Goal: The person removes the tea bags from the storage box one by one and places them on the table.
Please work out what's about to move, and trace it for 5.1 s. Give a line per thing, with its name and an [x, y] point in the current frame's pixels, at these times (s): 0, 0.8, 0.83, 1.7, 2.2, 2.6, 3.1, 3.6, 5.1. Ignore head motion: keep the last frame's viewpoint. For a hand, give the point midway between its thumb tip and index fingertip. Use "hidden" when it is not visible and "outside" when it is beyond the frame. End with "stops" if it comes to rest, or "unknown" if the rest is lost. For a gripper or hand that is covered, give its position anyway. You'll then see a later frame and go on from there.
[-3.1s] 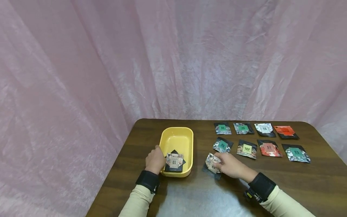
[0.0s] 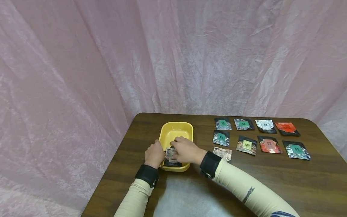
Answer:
beige and black tea bag: [171, 157] [172, 157] [172, 157] [171, 152] [172, 149] [191, 142] [233, 154] [245, 163] [244, 165]
right hand: [170, 151] [173, 153] [173, 152] [172, 148] [171, 143] [190, 137] [230, 147] [241, 157] [241, 154]

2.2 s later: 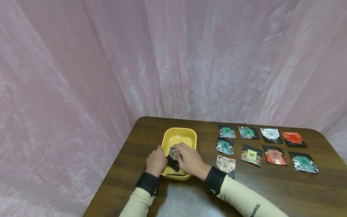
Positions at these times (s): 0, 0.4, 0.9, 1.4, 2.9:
beige and black tea bag: [174, 155] [194, 150] [237, 163] [249, 173] [249, 175]
right hand: [174, 150] [193, 144] [234, 156] [246, 167] [246, 163]

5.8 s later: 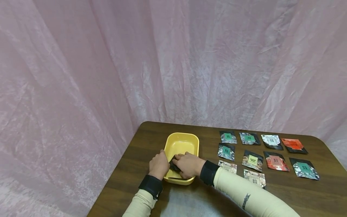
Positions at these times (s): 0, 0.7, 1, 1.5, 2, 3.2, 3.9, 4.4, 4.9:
green and black tea bag: [175, 165] [174, 161] [176, 159] [179, 155] [184, 153] [274, 179] [281, 188] stops
right hand: [175, 166] [176, 162] [177, 160] [179, 156] [183, 152] [269, 173] [277, 182] [278, 177] [278, 177]

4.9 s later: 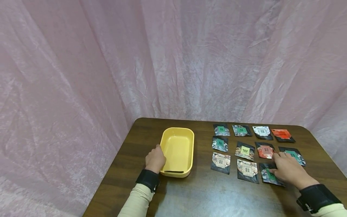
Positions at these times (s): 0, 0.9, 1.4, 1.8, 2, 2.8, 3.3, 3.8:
green and black tea bag: [174, 172] [174, 172] [174, 172] [173, 171] [172, 170] [176, 166] [212, 152] [276, 160]
right hand: [269, 165] [207, 156] [171, 167] [170, 177] [171, 177] [174, 167] [209, 150] [274, 156]

